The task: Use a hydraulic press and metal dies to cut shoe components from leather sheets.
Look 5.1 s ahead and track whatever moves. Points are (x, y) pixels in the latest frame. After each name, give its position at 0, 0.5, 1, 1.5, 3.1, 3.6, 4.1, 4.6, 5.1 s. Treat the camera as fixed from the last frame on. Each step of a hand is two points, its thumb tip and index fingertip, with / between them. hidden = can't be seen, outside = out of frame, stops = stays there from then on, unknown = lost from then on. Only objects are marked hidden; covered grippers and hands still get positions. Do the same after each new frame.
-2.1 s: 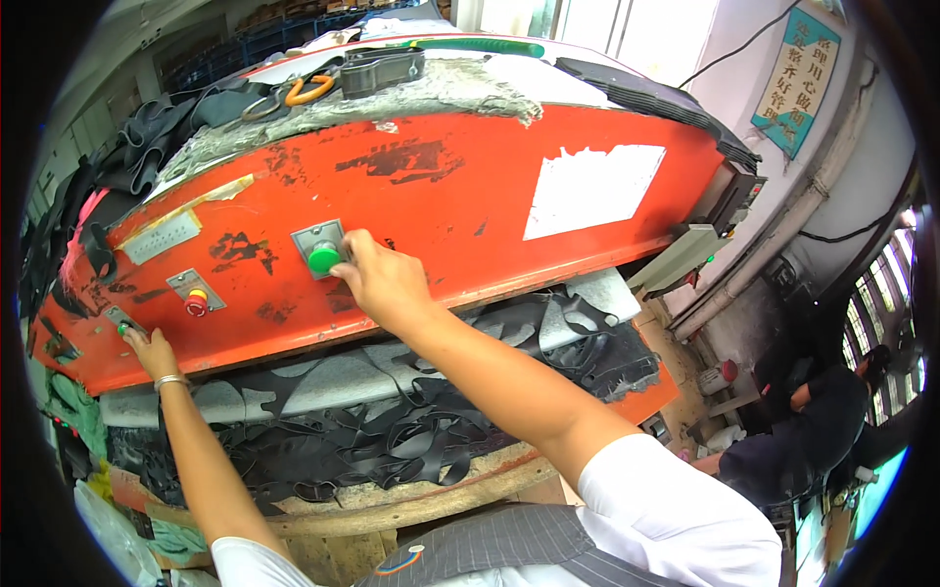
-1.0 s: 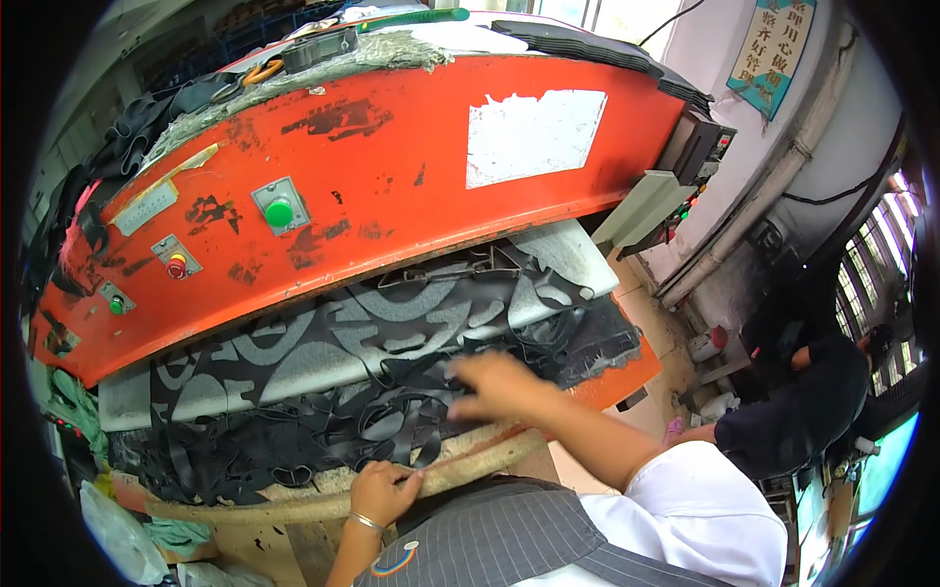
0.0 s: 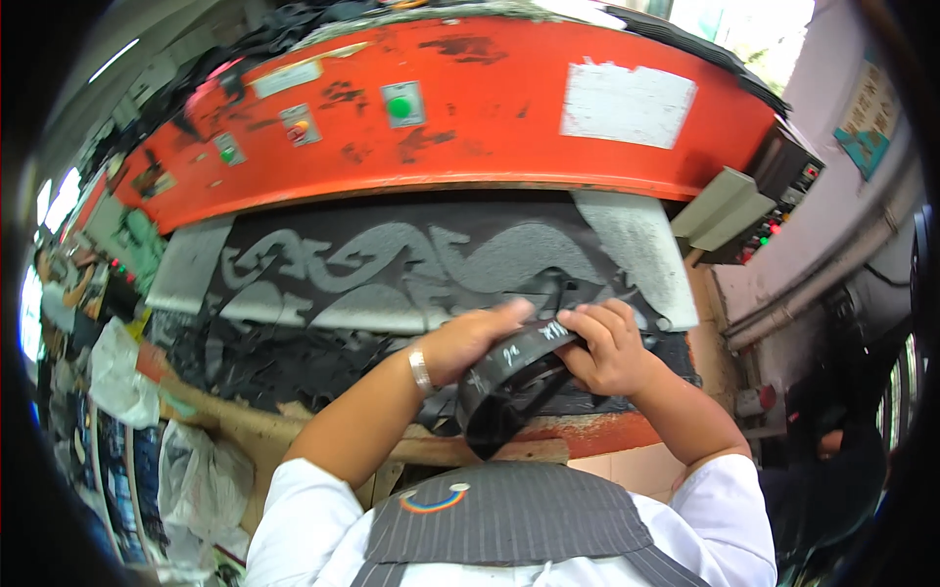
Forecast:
large curved metal cutting die: (514, 382) (532, 447) (554, 372) (451, 406) hidden (439, 377) stops
small metal cutting die: hidden hidden hidden hidden hidden (300, 376) (566, 357) (573, 362) (576, 257)
bunch of cut black leather pieces: hidden (509, 412) (206, 392) (235, 372) outside hidden hidden hidden hidden
left hand: (516, 305)/(534, 335) (486, 408)/(502, 420) (196, 390)/(207, 388) (231, 349)/(220, 345) outside (171, 420)/(173, 413) (415, 285)/(421, 281) (549, 259)/(549, 255) (527, 243)/(521, 240)
right hand: (563, 350)/(570, 345) (553, 419)/(563, 425) (593, 398)/(605, 367) (480, 444)/(497, 408) (370, 451)/(353, 428) (325, 398)/(321, 386) (552, 376)/(565, 366) (578, 391)/(560, 374) (574, 285)/(581, 264)

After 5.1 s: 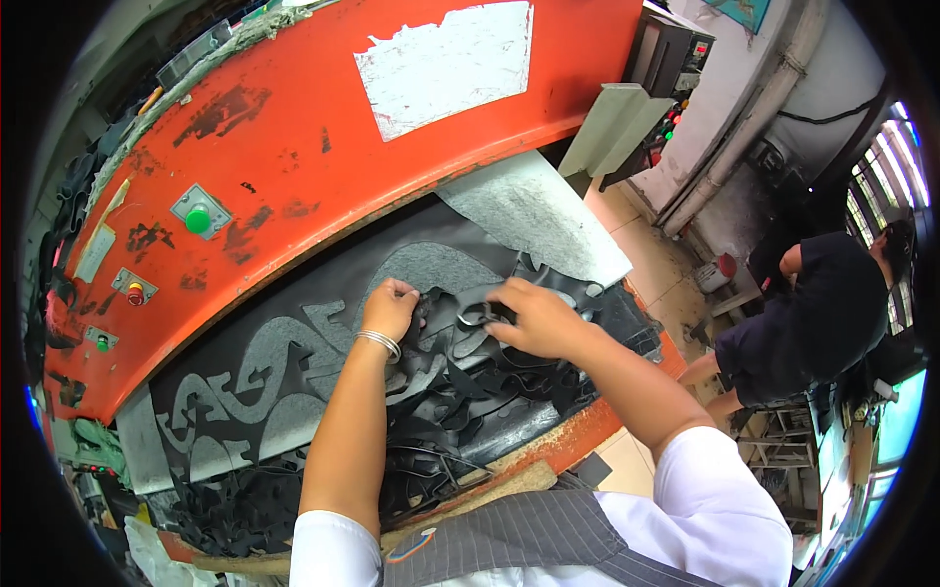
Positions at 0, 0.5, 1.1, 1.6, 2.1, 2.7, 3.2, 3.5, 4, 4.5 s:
small metal cutting die: (477, 313) (455, 302) (442, 306) (424, 364) hidden hidden (437, 299) (452, 297) (489, 240) (479, 269)
left hand: (419, 297)/(412, 294) (418, 289)/(414, 280) (421, 346)/(406, 306) (162, 413)/(146, 414) (219, 494)/(220, 485) (327, 531)/(326, 541) (338, 518)/(334, 523) (335, 518)/(332, 522) (331, 517)/(331, 523) (195, 439)/(188, 427)
right hand: (491, 335)/(488, 303) (474, 326)/(463, 286) (469, 327)/(453, 285) (329, 388)/(330, 342) (336, 460)/(344, 428) (455, 520)/(461, 475) (444, 314)/(450, 278) (454, 321)/(469, 292) (494, 267)/(502, 229) (417, 316)/(438, 266)

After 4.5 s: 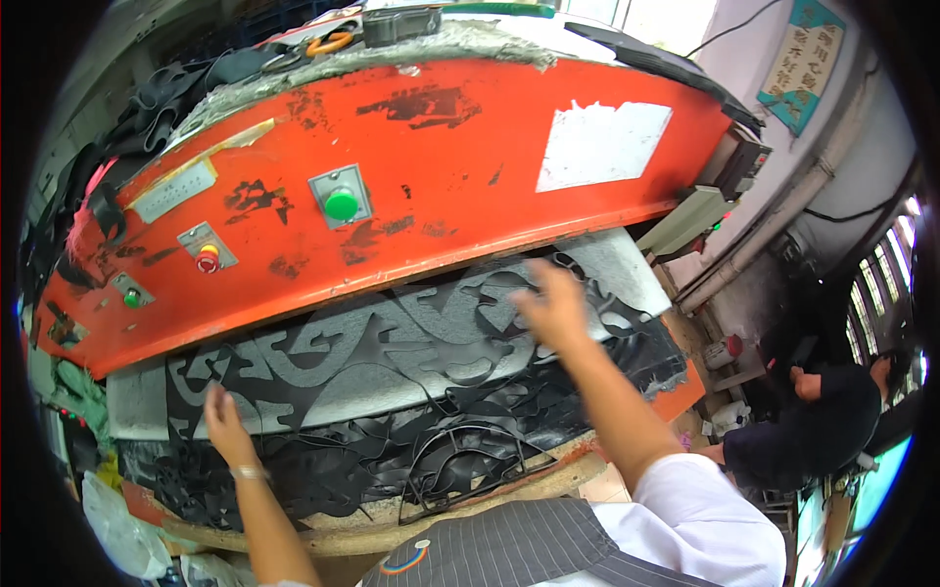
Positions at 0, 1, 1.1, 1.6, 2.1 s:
left hand: (223, 396)/(215, 384) (399, 530)/(389, 537) (397, 533)/(389, 541) (401, 536)/(397, 548) (403, 542)/(394, 544)
right hand: (511, 299)/(530, 263) (551, 314)/(558, 314) (565, 288)/(574, 289) (553, 259)/(578, 255) (558, 250)/(581, 255)

